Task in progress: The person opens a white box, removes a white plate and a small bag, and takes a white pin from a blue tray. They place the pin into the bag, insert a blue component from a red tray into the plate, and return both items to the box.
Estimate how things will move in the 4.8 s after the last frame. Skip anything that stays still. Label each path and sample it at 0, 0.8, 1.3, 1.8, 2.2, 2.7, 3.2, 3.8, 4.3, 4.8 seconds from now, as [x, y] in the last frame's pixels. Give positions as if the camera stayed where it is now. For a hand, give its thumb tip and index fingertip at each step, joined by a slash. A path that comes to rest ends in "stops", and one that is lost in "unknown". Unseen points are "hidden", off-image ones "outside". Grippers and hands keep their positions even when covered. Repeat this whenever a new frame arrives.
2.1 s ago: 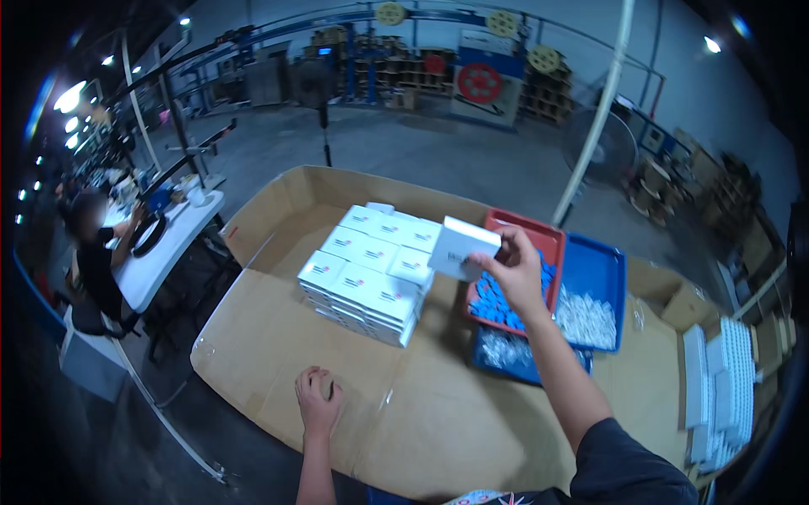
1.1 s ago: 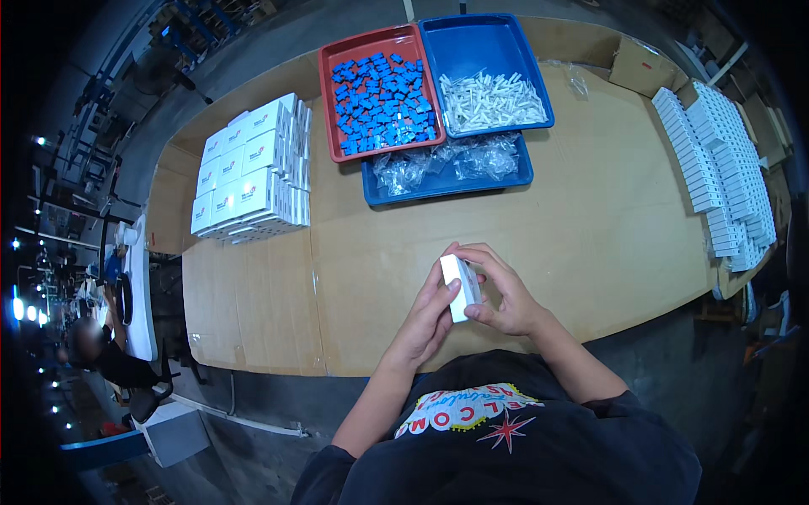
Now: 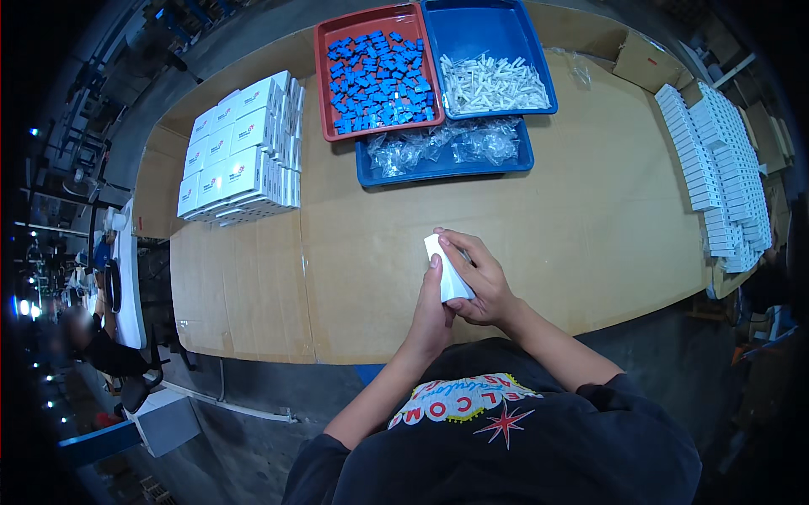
white square plastic box base: [444, 268] [445, 265] [441, 264] [439, 265] [425, 261] [410, 255] [411, 255] [415, 260] stops
white square cover plate: [456, 276] [457, 271] [452, 270] [450, 267] [435, 261] [421, 255] [421, 255] [424, 259] stops
left hand: [433, 256]/[460, 253] [437, 254]/[461, 256] [428, 255]/[455, 257] [428, 254]/[453, 262] [422, 255]/[413, 232] [406, 254]/[401, 228] [406, 255]/[403, 227] [409, 262]/[415, 232] [411, 266]/[415, 235] [415, 268]/[397, 229]
right hand: [445, 308]/[441, 239] [463, 294]/[450, 238] [458, 289]/[445, 240] [462, 287]/[445, 240] [466, 254]/[449, 230] [429, 281]/[424, 249] [428, 287]/[423, 251] [433, 288]/[431, 253] [435, 292]/[433, 253] [440, 274]/[432, 240]

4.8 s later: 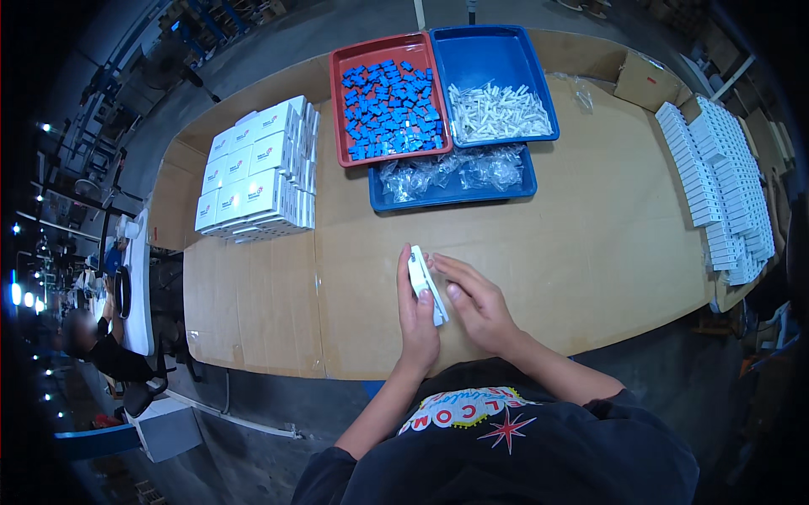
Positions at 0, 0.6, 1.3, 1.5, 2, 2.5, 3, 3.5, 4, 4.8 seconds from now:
white square plastic box base: [421, 283] [414, 292] [416, 297] [420, 300] [422, 306] [424, 309] [418, 283] [442, 300] [447, 297] [413, 280]
white square cover plate: [431, 284] [421, 290] [424, 293] [428, 295] [432, 300] [437, 302] [430, 284] [454, 300] [461, 297] [429, 281]
left hand: [422, 287]/[405, 251] [420, 319]/[403, 260] [408, 312]/[410, 266] [414, 315]/[413, 268] [417, 316]/[420, 273] [418, 319]/[424, 274] [421, 314]/[413, 255] [420, 281]/[459, 269] [429, 281]/[461, 273] [407, 276]/[428, 263]
right hand: [446, 293]/[439, 261] [418, 309]/[420, 268] [425, 310]/[425, 272] [434, 305]/[431, 268] [435, 314]/[430, 278] [446, 312]/[438, 276] [443, 304]/[434, 268] [441, 342]/[441, 273] [460, 337]/[451, 267] [445, 304]/[433, 271]

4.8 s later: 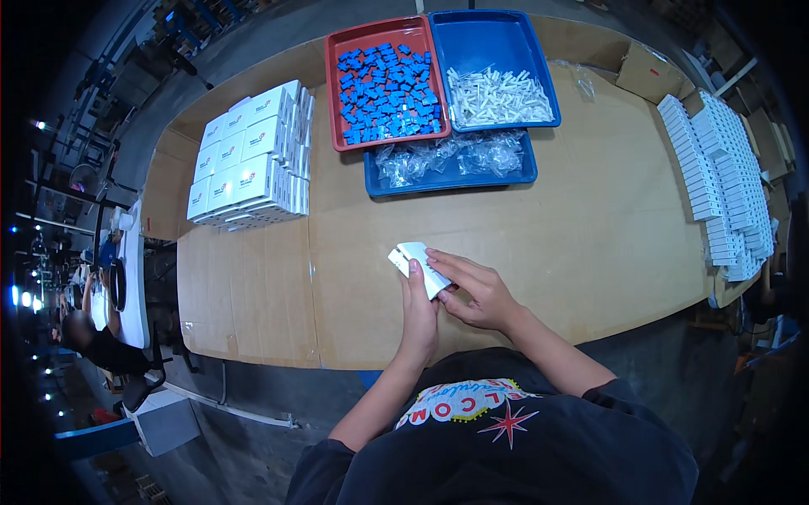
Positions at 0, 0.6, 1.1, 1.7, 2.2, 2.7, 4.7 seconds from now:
white square plastic box base: [411, 268] [410, 263] [414, 264] [418, 264] [424, 269] [415, 271] [437, 265]
white square cover plate: [427, 269] [420, 263] [423, 264] [427, 265] [433, 269] [423, 268] [447, 261]
left hand: [405, 264]/[426, 251] [410, 261]/[423, 253] [414, 261]/[419, 249] [423, 260]/[415, 246] [429, 265]/[423, 251] [422, 268]/[402, 237] [445, 283]/[411, 230]
right hand: [443, 294]/[431, 259] [436, 293]/[427, 258] [439, 295]/[429, 260] [437, 298]/[431, 262] [440, 304]/[436, 265] [440, 293]/[430, 259] [452, 258]/[438, 245]

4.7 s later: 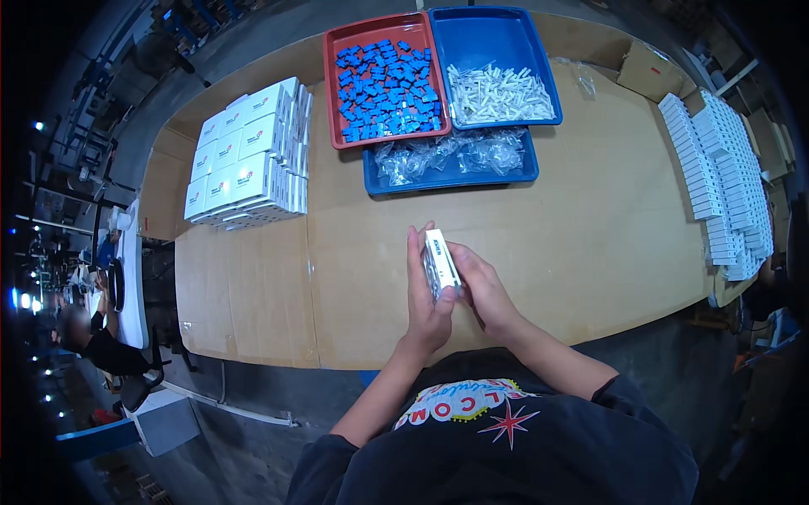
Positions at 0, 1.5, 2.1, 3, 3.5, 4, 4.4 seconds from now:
white square plastic box base: [439, 265] [420, 277] [429, 285] [441, 284] [425, 267] [422, 277] [419, 281]
white square cover plate: [449, 261] [432, 277] [442, 279] [448, 275] [434, 264] [430, 271] [429, 277]
left hand: [447, 284]/[412, 229] [423, 300]/[403, 241] [405, 266]/[441, 257] [410, 258]/[453, 259] [447, 285]/[405, 237] [441, 306]/[403, 239] [416, 304]/[411, 247]
right hand: [453, 258]/[439, 244] [437, 274]/[421, 254] [440, 317]/[429, 255] [478, 258]/[444, 245] [467, 250]/[446, 249] [427, 277]/[422, 252] [429, 283]/[422, 252]

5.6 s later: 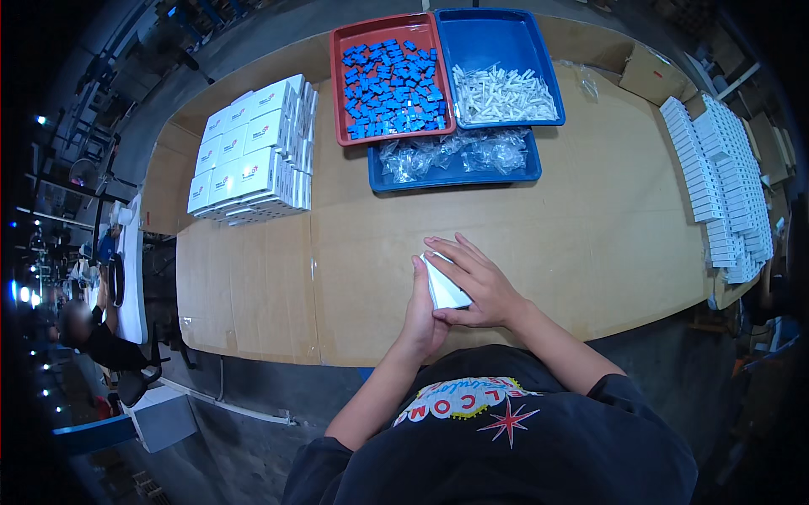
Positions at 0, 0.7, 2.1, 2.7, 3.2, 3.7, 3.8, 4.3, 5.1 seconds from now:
white square plastic box base: [437, 287] [459, 260] [432, 260] [423, 260] [435, 262] [419, 260] [418, 262] [421, 255] [428, 270]
white square cover plate: [447, 285] [471, 258] [441, 259] [434, 259] [443, 259] [427, 255] [427, 257] [433, 258] [437, 266]
left hand: [410, 258]/[448, 251] [470, 278]/[433, 232] [434, 262]/[433, 244] [428, 263]/[422, 239] [442, 280]/[421, 230] [398, 260]/[413, 227] [398, 262]/[414, 228] [407, 260]/[407, 220] [429, 289]/[418, 237]
right hand: [437, 313]/[430, 253] [495, 240]/[460, 228] [457, 282]/[449, 256] [455, 284]/[444, 254] [444, 276]/[442, 248] [431, 291]/[434, 252] [432, 293]/[434, 254] [442, 276]/[437, 242] [435, 277]/[430, 247]

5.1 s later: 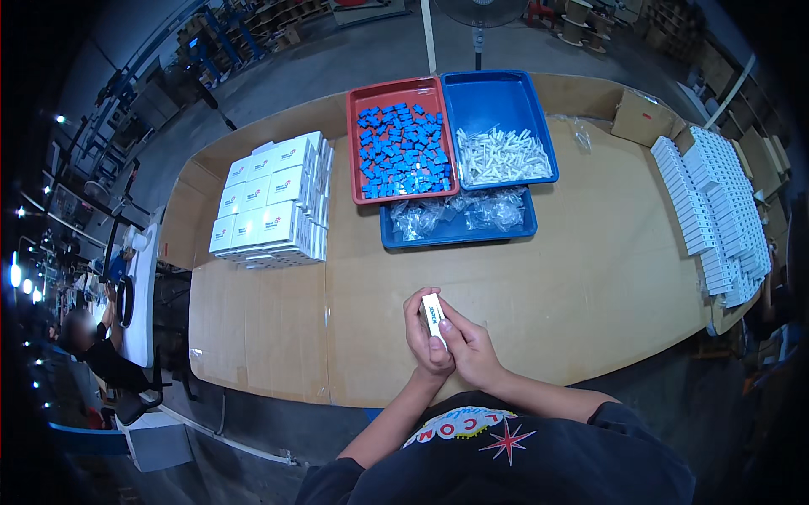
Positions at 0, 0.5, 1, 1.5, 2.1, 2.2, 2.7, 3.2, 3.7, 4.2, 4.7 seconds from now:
white square plastic box base: [434, 319] [434, 321] [433, 315] [453, 324] [463, 323] [464, 323] [431, 316] [434, 323] [436, 311] stops
white square cover plate: [441, 316] [444, 317] [441, 312] [464, 323] [485, 303] [482, 303] [485, 285] [490, 330] [484, 306] stops
left hand: [434, 335]/[424, 290] [431, 337]/[427, 290] [415, 301]/[431, 283] [434, 301]/[465, 300] [436, 301]/[469, 302] [434, 302]/[469, 302] [414, 312]/[423, 292] [431, 351]/[437, 333] [444, 337]/[443, 323] unknown
right hand: [440, 325]/[435, 299] [445, 322]/[436, 298] [445, 346]/[450, 290] [449, 356]/[455, 297] [489, 327]/[471, 288] [495, 320]/[473, 282] [479, 298]/[490, 279] [486, 354]/[489, 340] [485, 314]/[486, 308] [458, 230]/[467, 230] [486, 233]/[485, 223]

